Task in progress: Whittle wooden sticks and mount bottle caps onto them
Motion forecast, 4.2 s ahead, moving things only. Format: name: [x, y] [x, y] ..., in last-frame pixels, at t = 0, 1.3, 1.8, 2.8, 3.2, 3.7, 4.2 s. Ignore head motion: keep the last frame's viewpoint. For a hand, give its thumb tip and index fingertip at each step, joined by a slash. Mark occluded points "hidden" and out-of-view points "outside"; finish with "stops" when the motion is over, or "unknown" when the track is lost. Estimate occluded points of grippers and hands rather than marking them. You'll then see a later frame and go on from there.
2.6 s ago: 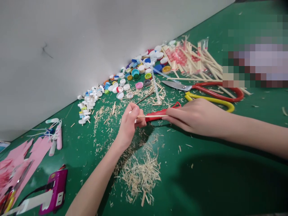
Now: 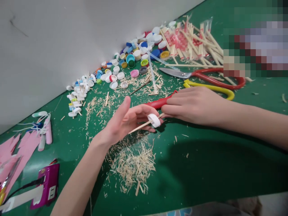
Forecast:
white bottle cap: [154, 120] [151, 123] [162, 117] [161, 128] [158, 128] hidden hidden
wooden stick: [151, 121] [151, 123] [171, 107] [177, 120] [171, 115] [180, 108] [189, 106]
left hand: [127, 90]/[162, 116] [144, 96]/[158, 124] [174, 120]/[166, 108] [170, 131]/[172, 129] [164, 129]/[165, 129] [165, 128]/[167, 127] [166, 129]/[169, 125]
right hand: [165, 115]/[169, 112] [162, 121]/[167, 116] [168, 77]/[162, 94] [148, 111]/[142, 124] [142, 111]/[139, 122] [143, 111]/[139, 123] [147, 107]/[142, 121]

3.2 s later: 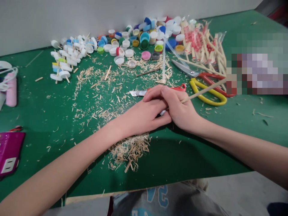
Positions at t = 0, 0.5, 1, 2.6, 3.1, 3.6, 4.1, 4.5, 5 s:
white bottle cap: [162, 112] hidden hidden [171, 115] [170, 116] [175, 116] [151, 87] [135, 78] [135, 76]
wooden stick: [194, 96] [206, 91] [211, 92] [205, 95] [203, 94] [217, 94] [188, 66] [161, 64] [161, 62]
right hand: [162, 86]/[147, 102] [164, 87]/[148, 102] [168, 84]/[151, 101] [187, 74]/[154, 103] [179, 77]/[152, 104] [198, 70]/[157, 88] [212, 60]/[188, 64] [207, 76]/[215, 74] [202, 84]/[212, 81]

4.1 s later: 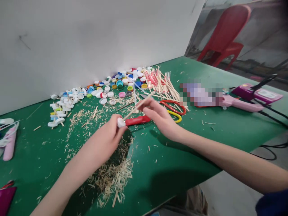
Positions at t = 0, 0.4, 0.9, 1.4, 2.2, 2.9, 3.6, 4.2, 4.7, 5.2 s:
white bottle cap: [121, 122] [111, 117] [111, 115] [108, 111] [113, 107] [118, 114] [118, 118] [117, 119] [122, 135] [120, 138]
wooden stick: [137, 108] [126, 105] [126, 104] [120, 99] [120, 93] [127, 100] [135, 102] [133, 103] [132, 108] [134, 109]
scissors with red and yellow handles: [166, 106] [161, 105] [160, 104] [156, 101] [147, 113] [146, 118] [144, 123] [142, 122] [146, 129] [144, 132]
red utility knife: [135, 121] [135, 121] [135, 121] [135, 121] [135, 121] [133, 123] [132, 125] stops
left hand: [127, 126]/[122, 127] [116, 119]/[112, 118] [114, 118]/[111, 118] [112, 113]/[110, 114] [116, 108]/[116, 107] [121, 116]/[120, 113] [122, 124]/[119, 125] [120, 123]/[124, 124] [124, 131]/[123, 140] [125, 135]/[123, 143]
right hand: [142, 108]/[137, 107] [162, 104]/[168, 101] [162, 109]/[168, 105] [155, 107]/[164, 104] [145, 127]/[144, 113] [135, 124]/[144, 121] [133, 128]/[146, 125] [135, 126]/[143, 121] [143, 131]/[145, 127] [139, 136]/[142, 129]

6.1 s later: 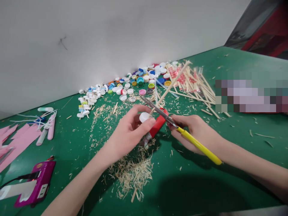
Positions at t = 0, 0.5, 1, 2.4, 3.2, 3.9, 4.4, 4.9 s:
white bottle cap: [145, 118] [151, 123] [149, 121] [144, 126] [139, 116] [143, 125] [141, 122] [144, 129]
wooden stick: [166, 92] [174, 92] [169, 91] [159, 96] [158, 95] [154, 99] [156, 96] [158, 105]
scissors with red and yellow handles: [177, 127] [176, 128] [176, 126] [172, 129] [175, 127] [172, 129] [173, 129] [176, 133]
left hand: [155, 119]/[152, 115] [151, 113]/[154, 121] [150, 111]/[152, 118] [146, 115]/[146, 126] [148, 111]/[147, 118] [145, 113]/[146, 126] [148, 117]/[149, 126] [148, 118]/[147, 131]
right hand: [169, 131]/[177, 132] [160, 132]/[163, 130] [163, 127]/[169, 131] [157, 132]/[171, 134] [161, 129]/[172, 134] [158, 132]/[174, 136] [158, 134]/[169, 134] [161, 134]/[174, 139]

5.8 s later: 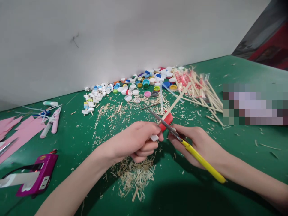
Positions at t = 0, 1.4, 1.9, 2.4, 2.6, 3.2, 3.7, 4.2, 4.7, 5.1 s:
white bottle cap: [155, 137] [134, 117] [140, 123] [144, 124] [146, 127] [150, 130] [152, 132] [149, 137] [142, 125] [151, 130]
wooden stick: [174, 105] [152, 105] [157, 112] [169, 116] [166, 123] [162, 129] [160, 127] [158, 136] [164, 108] [159, 110]
scissors with red and yellow handles: [181, 140] [189, 112] stops
left hand: [159, 134]/[157, 141] [148, 116]/[132, 126] [154, 124]/[137, 132] [150, 126]/[143, 131] [152, 129]/[148, 133] [154, 129]/[148, 129] [157, 129]/[149, 130] [152, 135]/[148, 134] [147, 127]/[143, 123] [155, 134]/[153, 127]

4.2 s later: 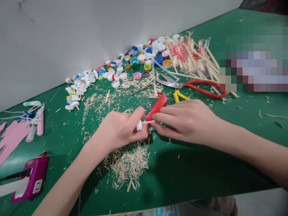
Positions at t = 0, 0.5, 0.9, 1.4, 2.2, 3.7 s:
white bottle cap: [139, 125] [131, 113] [141, 117] [147, 123] [160, 122] [277, 115]
wooden stick: [152, 121] [156, 89] [151, 93] stops
left hand: [142, 123]/[138, 122] [136, 115]/[132, 110] [146, 120]/[143, 113] [149, 120]/[147, 121] [157, 126]/[164, 113] [287, 123]/[276, 114]
right hand: [155, 124]/[159, 120] [164, 98]/[158, 88] [152, 120]/[149, 110] [157, 121]/[154, 122] [215, 112]/[212, 99] unknown

